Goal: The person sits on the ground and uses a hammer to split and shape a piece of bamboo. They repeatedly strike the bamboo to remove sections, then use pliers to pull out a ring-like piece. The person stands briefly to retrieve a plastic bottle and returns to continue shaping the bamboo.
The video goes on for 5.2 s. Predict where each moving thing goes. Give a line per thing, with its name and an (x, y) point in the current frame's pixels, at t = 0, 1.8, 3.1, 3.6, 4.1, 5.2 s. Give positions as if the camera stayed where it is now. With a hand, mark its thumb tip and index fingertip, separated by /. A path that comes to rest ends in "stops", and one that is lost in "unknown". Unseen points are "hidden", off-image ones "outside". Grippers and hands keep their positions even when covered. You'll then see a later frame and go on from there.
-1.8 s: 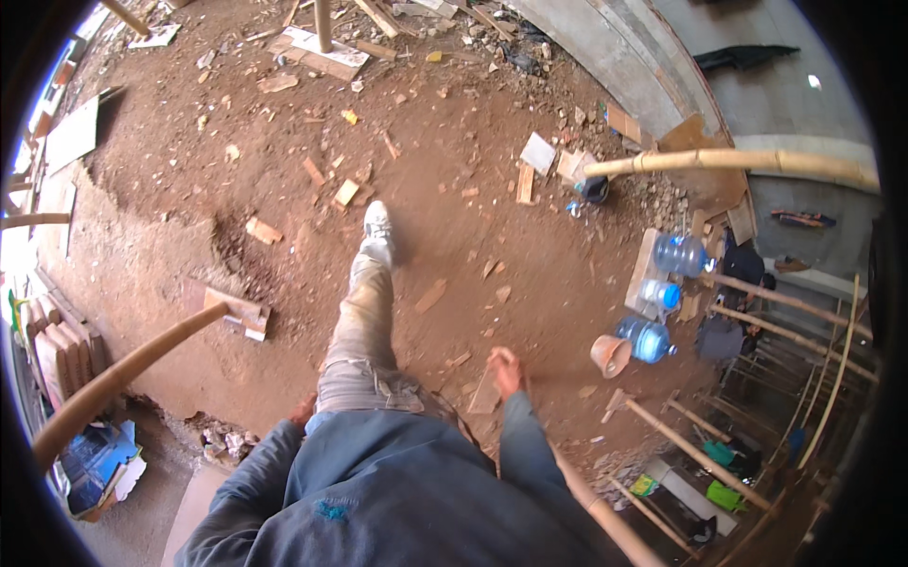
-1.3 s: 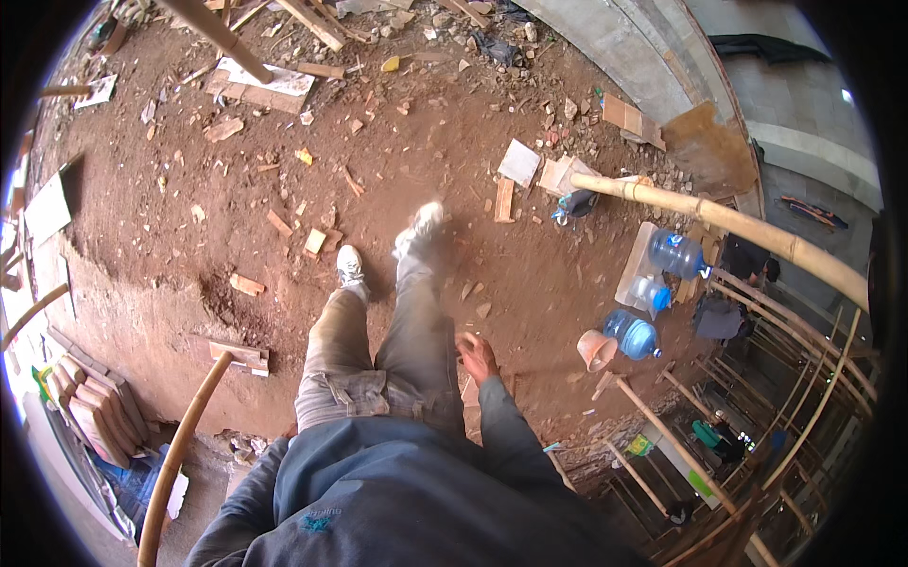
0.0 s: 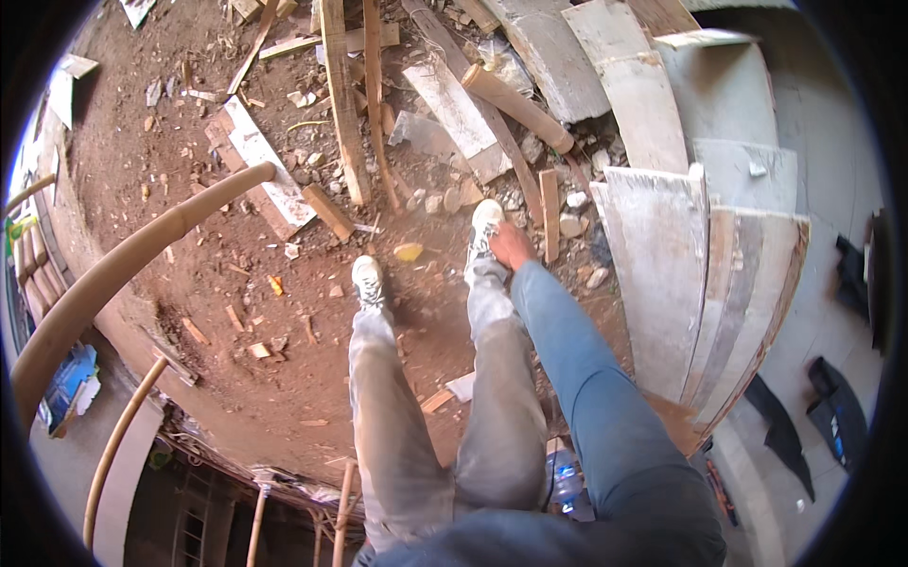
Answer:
tangled scrap of rusty wire: hidden hidden (667, 160) outside hidden hidden
left hand: (377, 447)/(361, 435) (545, 283)/(533, 287) (704, 229)/(642, 148) (555, 5)/(557, 2) (63, 198)/(78, 200) unknown
right hand: (491, 233)/(494, 228) (560, 457)/(565, 441) (724, 272)/(693, 218) (622, 57)/(593, 63) unknown

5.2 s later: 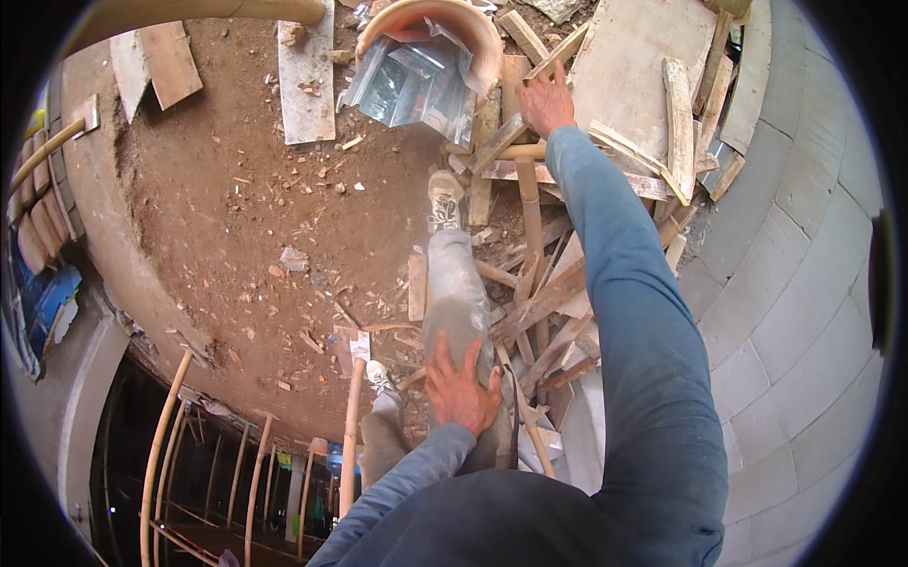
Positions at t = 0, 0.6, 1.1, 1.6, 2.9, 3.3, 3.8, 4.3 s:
left hand: (495, 374)/(475, 342) (447, 197)/(442, 191) (461, 156)/(458, 153) (467, 170)/(463, 168) (471, 180)/(473, 168) (467, 186)/(460, 164) (463, 181)/(444, 162) (455, 168)/(454, 166)
right hand: (525, 93)/(526, 93) (472, 179)/(464, 187) (468, 179)/(470, 174) (481, 166)/(472, 165) (460, 185)/(448, 181) (478, 174)/(477, 170) (466, 169)/(462, 161) (460, 164)/(457, 160)

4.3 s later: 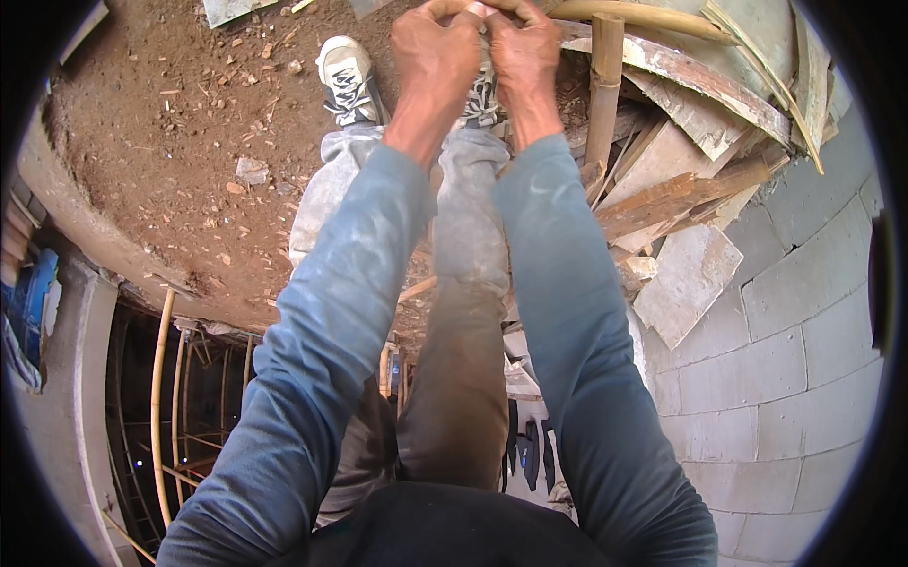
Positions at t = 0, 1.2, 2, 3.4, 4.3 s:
length of thin metal wire: (482, 9) (484, 33) (521, 3) hidden hidden
left hand: (479, 7)/(475, 7) (490, 56)/(470, 47) (359, 213)/(384, 185) (73, 222)/(65, 204) (36, 281)/(31, 280)
right hand: (486, 7)/(480, 1) (479, 60)/(465, 60) (514, 33)/(515, 38) (55, 401)/(67, 387) unknown

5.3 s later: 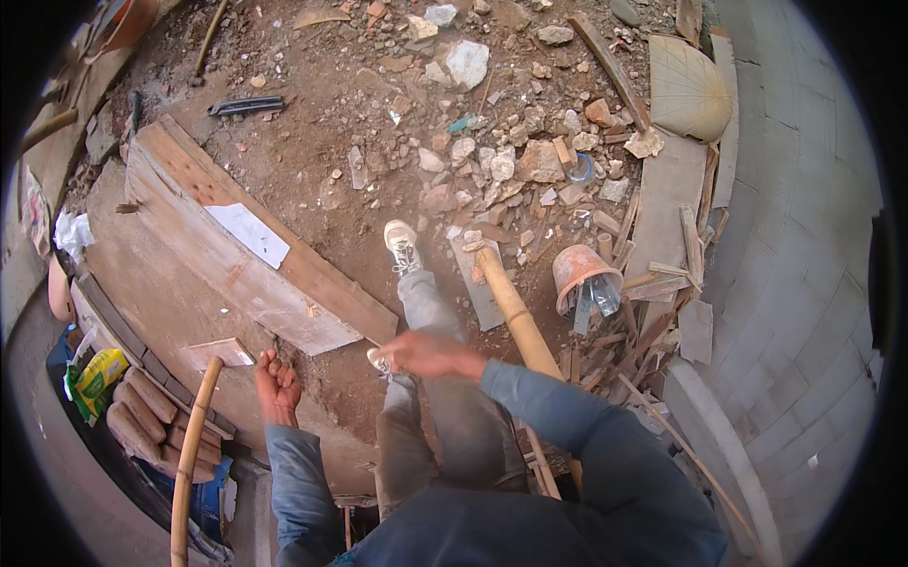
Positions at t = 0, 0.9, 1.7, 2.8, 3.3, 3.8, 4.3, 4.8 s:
length of thin metal wire: (369, 340) hidden (393, 339) (317, 491) hidden hidden hidden outside
left hand: (260, 351)/(269, 353) (326, 366)/(335, 362) (358, 320)/(371, 314) (269, 480)/(269, 476) (373, 524)/(368, 519) (394, 549)/(389, 549) (366, 564)/(365, 565) (355, 566)/outside
right hand: (387, 358)/(378, 357) (472, 179)/(488, 171) (538, 228)/(527, 217) (338, 505)/(341, 492) (386, 545)/(387, 539) (353, 552)/(356, 548) (322, 565)/(327, 563) outside

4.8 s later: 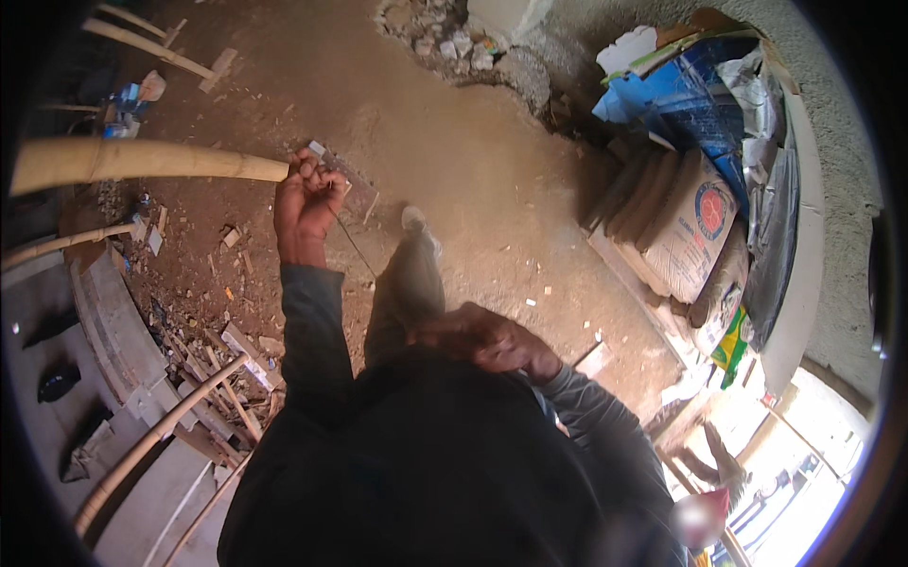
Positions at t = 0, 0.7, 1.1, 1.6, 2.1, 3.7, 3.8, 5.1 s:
length of thin metal wire: (357, 252) outside outside outside outside outside outside (604, 4)
left hand: (294, 153)/(300, 153) outside outside outside outside outside outside outside
right hand: (455, 330)/(430, 328) (394, 4)/(380, 14) outside outside outside outside outside (606, 5)/(601, 5)

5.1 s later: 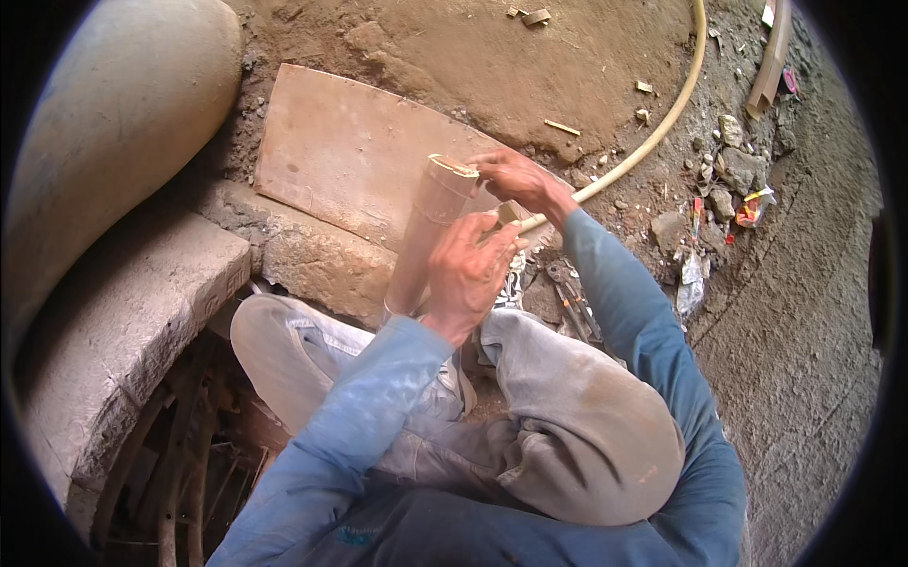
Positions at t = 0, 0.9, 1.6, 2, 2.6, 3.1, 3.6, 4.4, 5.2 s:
length of thin metal wire: (461, 173) (468, 186) (479, 203) (482, 194) (490, 196) (481, 191) (482, 178) (471, 172) hidden
brown bamboo pole: (424, 234) (401, 233) (392, 229) (390, 228) (387, 225) (380, 230) (371, 227) (366, 219) (379, 224)
left hand: (515, 246)/(514, 223) (469, 180)/(454, 164) (470, 191)/(452, 154) (471, 192)/(454, 156) (473, 201)/(470, 192) (470, 193)/(465, 188) (464, 193)/(462, 188) (470, 175)/(473, 162) (480, 165)/(487, 157)
right hand: (472, 169)/(463, 174) (476, 201)/(472, 208) (493, 223)/(506, 225) (500, 206)/(510, 214) (504, 208)/(515, 222) (497, 213)/(497, 212) (493, 197)/(495, 205) (482, 197)/(483, 204) (564, 310)/(585, 291)

